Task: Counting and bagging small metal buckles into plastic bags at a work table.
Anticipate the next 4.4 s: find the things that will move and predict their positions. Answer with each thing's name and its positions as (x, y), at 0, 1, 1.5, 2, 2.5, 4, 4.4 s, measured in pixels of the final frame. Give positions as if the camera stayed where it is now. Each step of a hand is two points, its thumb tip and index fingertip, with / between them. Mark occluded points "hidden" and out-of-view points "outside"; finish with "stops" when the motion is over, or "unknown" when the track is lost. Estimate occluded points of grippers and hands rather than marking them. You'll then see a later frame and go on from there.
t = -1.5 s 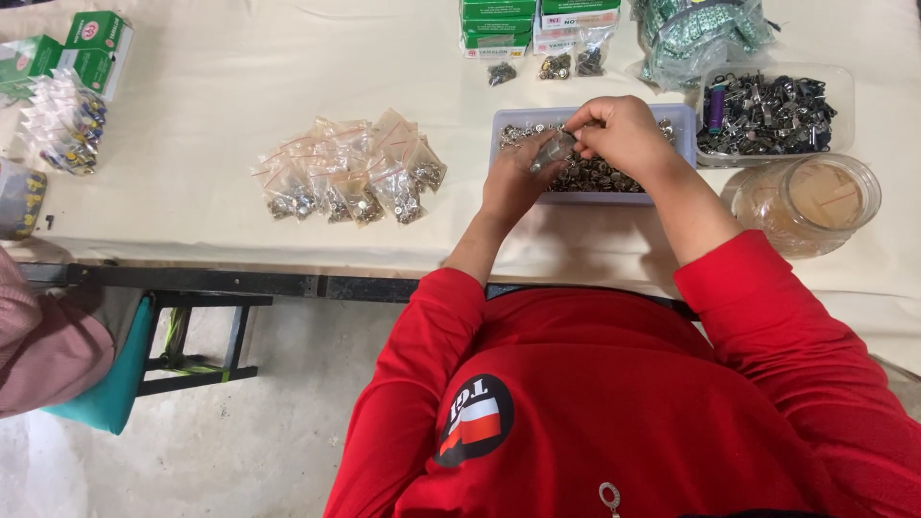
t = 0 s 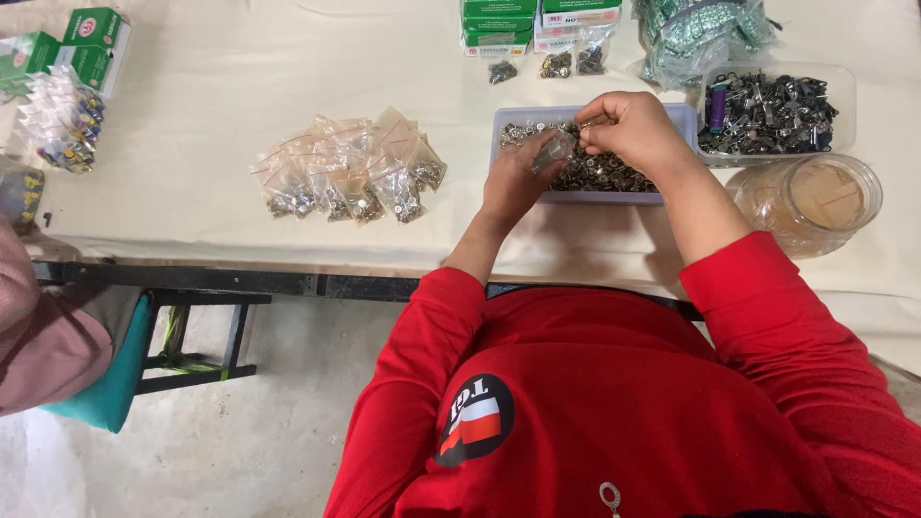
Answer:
right hand: (583, 134)/(575, 122) (586, 128)/(577, 121) (600, 159)/(597, 154) (578, 143)/(563, 142) (572, 142)/(563, 135) (589, 154)/(582, 149) (588, 161)/(588, 159)

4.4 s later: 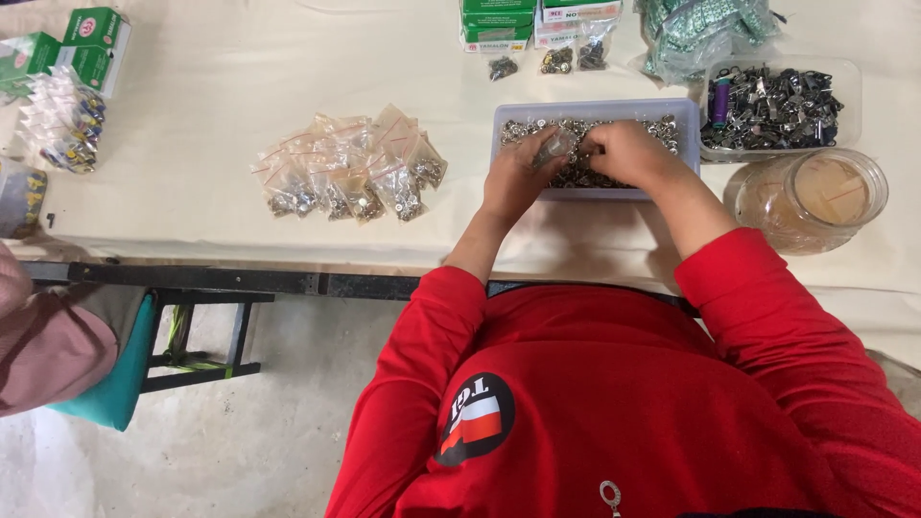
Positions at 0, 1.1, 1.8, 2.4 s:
small clear plastic zip bag: (554, 147) (546, 142) (566, 164) (549, 208)
left hand: (566, 159)/(554, 127) (557, 151)/(551, 122) (557, 151)/(592, 143) (560, 232)/(565, 209)
right hand: (589, 157)/(590, 155) (590, 120)/(576, 114) (574, 142)/(579, 136) (558, 196)/(565, 179)

